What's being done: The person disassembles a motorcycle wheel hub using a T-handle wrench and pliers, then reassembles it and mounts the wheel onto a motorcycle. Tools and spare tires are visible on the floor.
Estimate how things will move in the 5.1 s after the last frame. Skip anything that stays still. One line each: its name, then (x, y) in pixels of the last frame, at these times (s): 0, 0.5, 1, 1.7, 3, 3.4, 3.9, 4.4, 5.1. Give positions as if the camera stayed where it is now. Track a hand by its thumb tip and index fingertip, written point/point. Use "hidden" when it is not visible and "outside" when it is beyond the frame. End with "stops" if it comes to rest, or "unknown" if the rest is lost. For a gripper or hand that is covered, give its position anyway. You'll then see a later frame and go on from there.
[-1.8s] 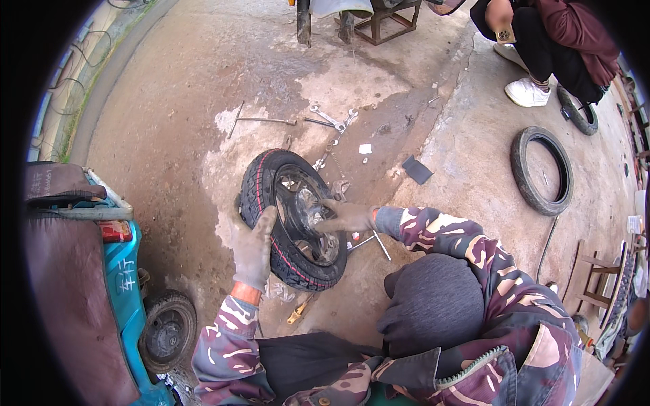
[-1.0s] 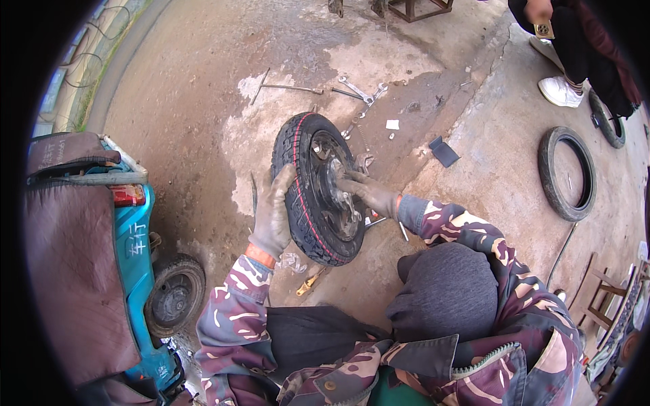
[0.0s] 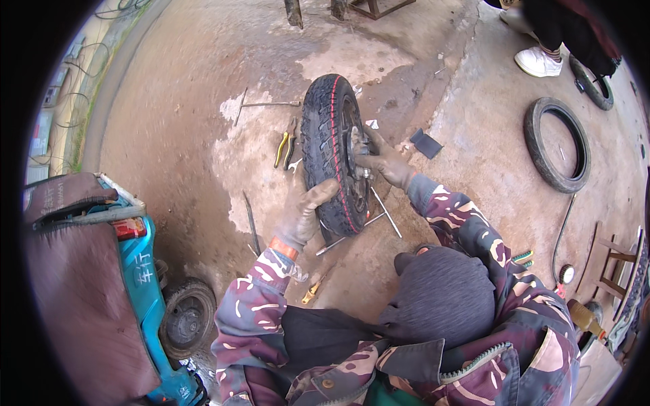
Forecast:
motorcycle wheel with red-striped tire: (336, 155) (328, 162) (328, 162) (341, 163) (364, 144) (392, 146) (390, 154) (385, 158) (394, 151)
silver T-handle wrench: (370, 221) (370, 221) (370, 221) (370, 221) (370, 221) (370, 221) (370, 221) (370, 221) (327, 223)
small white box: hidden hidden hidden hidden (327, 222) (327, 222) (331, 216) (298, 208) (253, 197)
small black tray: hidden hidden hidden hidden (343, 214) (343, 214) (343, 214) (343, 214) (275, 241)
small red and white tube: (351, 223) (351, 223) (351, 223) (351, 223) (351, 223) (351, 223) (351, 223) (351, 223) (319, 232)
left hand: (329, 184)/(303, 158) (309, 201)/(322, 188) (309, 197)/(320, 183) (352, 202)/(335, 164) (364, 151)/(362, 135) (376, 157)/(374, 143) (341, 221)/(316, 211) (321, 217)/(310, 205) (309, 233)/(306, 233)
right hand: (355, 161)/(364, 131) (347, 169)/(353, 142) (347, 165)/(352, 153) (365, 165)/(350, 161) (379, 136)/(362, 142) (402, 142)/(386, 147) (406, 150)/(388, 149) (402, 146)/(384, 153) (408, 141)/(392, 148)

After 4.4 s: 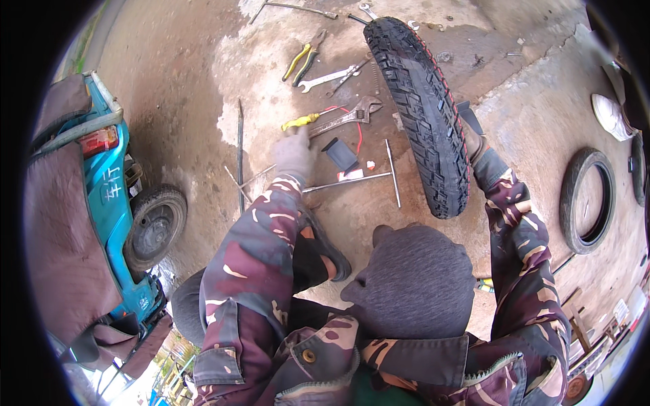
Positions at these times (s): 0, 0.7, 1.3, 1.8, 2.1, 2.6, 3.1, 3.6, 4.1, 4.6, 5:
motorcycle wheel with red-striped tire: (418, 117) (429, 109) (430, 109) (428, 115) (420, 112) (411, 101) (429, 63) (437, 49) (402, 32) outside outside
silver T-handle wrench: (355, 180) (323, 160) (320, 135) stops
adjustable wrench: (345, 119) (345, 119) (342, 116) (309, 93) (304, 91) (299, 102) (295, 110) stops
yellow-handled screwdriver: (308, 119) (308, 119) (305, 117) (264, 125) (263, 118) (262, 107) stops
silver open-end wrench: (327, 78) (327, 78) (327, 78) (321, 69) stops
small white box: (296, 132) (247, 108) stops
small black tray: (340, 154) (262, 160) (271, 179) (271, 179) (271, 179) (271, 179) (271, 179) (271, 179) hidden hidden hidden
small red and white tube: (350, 175) (313, 168) (312, 167) (311, 166) (311, 166) (311, 166) (311, 166) (311, 166) (311, 166) (311, 166) hidden
left hand: (319, 150)/(311, 132) (301, 161)/(297, 160) (351, 127)/(343, 117) (308, 111)/(296, 106) (318, 84)/(310, 85) (403, 43)/(428, 63) outside/(435, 5) outside outside outside outside
right hand: (445, 113)/(419, 109) (449, 107)/(427, 104) (448, 105)/(424, 103) (428, 142)/(431, 113) (443, 113)/(422, 104) (431, 99)/(409, 90) (455, 71)/(426, 72) (466, 63)/(437, 72) (427, 41)/(401, 45) outside/(381, 2) outside

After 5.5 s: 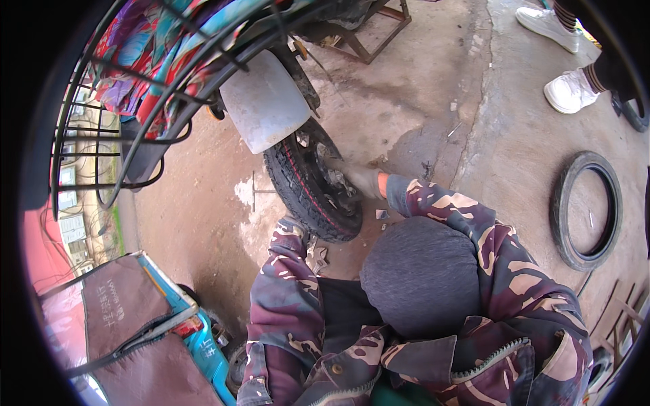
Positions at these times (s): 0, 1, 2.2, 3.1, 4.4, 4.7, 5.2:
motorcycle wheel with red-striped tire: (313, 180) (331, 162) (357, 147) (362, 145) (311, 170) (312, 171) (320, 169)
left hand: (305, 176)/(321, 170) (318, 163)/(341, 155) (330, 161)/(341, 152) (333, 161)/(344, 154) (291, 195)/(314, 184) (290, 196)/(313, 186) (298, 198)/(322, 188)
right hand: (325, 160)/(316, 174) (332, 152)/(357, 161) (371, 135)/(371, 132) (383, 132)/(376, 131) (318, 99)/(314, 95) (340, 83)/(341, 76) (366, 113)/(369, 102)

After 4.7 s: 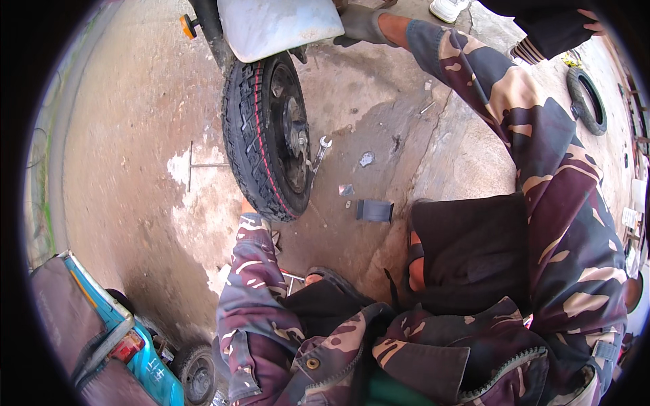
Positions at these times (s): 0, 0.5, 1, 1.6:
motorcycle wheel with red-striped tire: (268, 137) (279, 134) (285, 131) (311, 117)
left hand: (240, 166)/(267, 156) (250, 168)/(278, 159) (266, 141)/(299, 132) (285, 121)/(306, 113)
right hand: (323, 38)/(323, 34) (344, 75)/(345, 67) (341, 121)/(337, 112) (324, 100)/(321, 100)

